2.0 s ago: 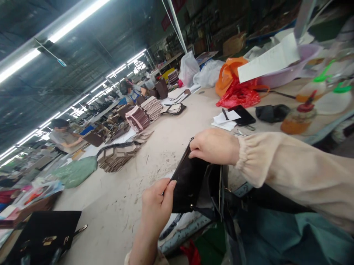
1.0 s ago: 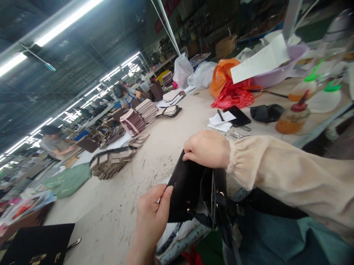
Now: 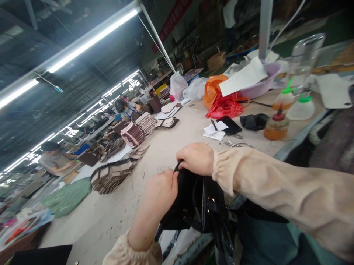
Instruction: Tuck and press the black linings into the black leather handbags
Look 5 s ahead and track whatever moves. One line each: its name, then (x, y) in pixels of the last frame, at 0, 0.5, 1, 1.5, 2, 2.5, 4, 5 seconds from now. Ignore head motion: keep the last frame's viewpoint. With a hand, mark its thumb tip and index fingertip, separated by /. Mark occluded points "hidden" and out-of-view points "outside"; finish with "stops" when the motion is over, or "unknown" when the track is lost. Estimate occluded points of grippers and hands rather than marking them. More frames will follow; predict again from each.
black leather handbag with lining: (194, 200) (193, 197) (193, 197) (193, 197) (194, 193) (196, 191) (205, 239) (202, 193)
left hand: (175, 174)/(172, 183) (175, 174)/(171, 186) (177, 173)/(171, 186) (181, 163)/(177, 173) (180, 158)/(177, 168) (181, 156)/(176, 164) (183, 185)/(180, 198) (181, 175)/(179, 186)
right hand: (180, 166)/(180, 164) (185, 160)/(182, 156) (184, 158)/(182, 156) (185, 156)/(184, 156) (207, 164)/(197, 153) (241, 206)/(229, 201) outside/(253, 234) (250, 158)/(250, 163)

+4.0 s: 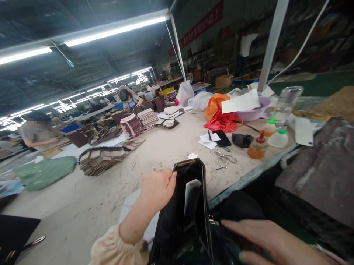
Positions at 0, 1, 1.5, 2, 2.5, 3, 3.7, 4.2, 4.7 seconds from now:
black leather handbag with lining: (184, 217) (188, 185) (188, 183) (187, 181) (190, 189) stops
crumpled black cloth: (242, 141) (242, 141) (242, 141) (223, 139) (190, 144) (188, 144) (186, 147) (196, 142) (179, 143)
left hand: (175, 174)/(169, 184) (174, 167)/(170, 177) unknown
right hand: (242, 248)/(220, 217) (231, 168)/(231, 173) (216, 156)/(216, 150) (227, 141)/(227, 140) (199, 151)/(188, 149) (197, 152)/(181, 143) (196, 151)/(186, 142) (205, 142)/(200, 130) (190, 145)/(179, 136)

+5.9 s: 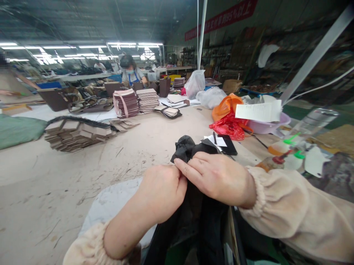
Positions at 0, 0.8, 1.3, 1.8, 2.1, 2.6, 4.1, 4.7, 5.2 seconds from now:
crumpled black cloth: (188, 149) (190, 153) (195, 151) (188, 152) (193, 148) (193, 149) (186, 157) stops
right hand: (189, 172)/(177, 161) (201, 166)/(185, 151) (207, 155)/(199, 138) (197, 164)/(182, 157) (189, 168)/(177, 160) (205, 145)/(197, 134) (197, 155)/(191, 160) (193, 161)/(194, 165) (197, 161)/(196, 165)

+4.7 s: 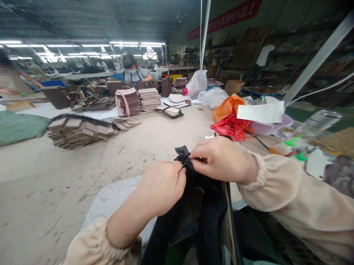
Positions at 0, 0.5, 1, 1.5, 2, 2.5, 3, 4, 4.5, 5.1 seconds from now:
crumpled black cloth: (186, 157) (188, 157) (198, 157) (186, 154) (181, 155) (181, 156) (185, 157) (192, 162) (220, 145) (232, 160)
right hand: (195, 160)/(195, 165) (199, 160)/(198, 165) (207, 154)/(203, 160) (197, 152)/(193, 156) (187, 168)/(193, 171) (190, 167)/(194, 173) (200, 161)/(198, 164) (201, 172)/(192, 160) (231, 135)/(227, 138) (237, 155)/(227, 144)

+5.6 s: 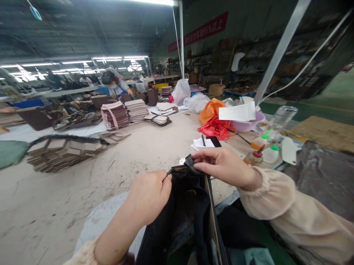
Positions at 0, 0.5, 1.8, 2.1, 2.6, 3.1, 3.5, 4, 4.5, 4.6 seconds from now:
black leather handbag with lining: (183, 217) (182, 217) (184, 220) (185, 222) (187, 222) (183, 223) (189, 223) (185, 223) (179, 227) (177, 230)
crumpled black cloth: (194, 163) (188, 163) (192, 162) (197, 159) (220, 172) (235, 174) (217, 144) (153, 166) stops
left hand: (169, 175)/(164, 189) (167, 175)/(163, 188) (171, 176)/(166, 189) (172, 176)/(166, 189) (173, 176)/(167, 189) (169, 175)/(164, 188) (174, 177)/(168, 189) (170, 176)/(167, 186) (172, 178)/(165, 181) (173, 179)/(169, 171)
right hand: (196, 166)/(190, 159) (195, 166)/(194, 170) (201, 165)/(200, 171) (212, 158)/(204, 157) (219, 156)/(216, 155) (250, 146)/(251, 153) (224, 141)/(222, 128) (181, 158)/(172, 154) (222, 214)/(219, 178) (223, 258)/(226, 198)

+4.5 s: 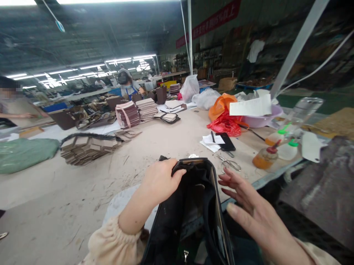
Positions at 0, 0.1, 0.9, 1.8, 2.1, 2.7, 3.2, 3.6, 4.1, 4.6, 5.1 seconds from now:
black leather handbag with lining: (189, 213) (188, 216) (196, 214) (194, 184) (199, 214) (205, 212) (199, 207) (199, 206) (197, 207) stops
left hand: (182, 170)/(176, 173) (183, 171)/(179, 164) (164, 172)/(163, 151) (156, 164)/(138, 128) (157, 213)/(134, 164) (202, 201)/(202, 186) (196, 183)/(192, 189) (196, 182)/(191, 190) (198, 184)/(193, 194) (199, 187)/(191, 195) (197, 184)/(187, 192)
right hand: (230, 203)/(228, 171) (231, 240)/(234, 189) (243, 210)/(230, 163) (227, 176)/(220, 168) (231, 193)/(216, 180) (218, 200)/(204, 191) (223, 202)/(206, 174) (215, 192)/(205, 182) (208, 191)/(205, 184) (210, 187)/(205, 186) (211, 186)/(204, 186)

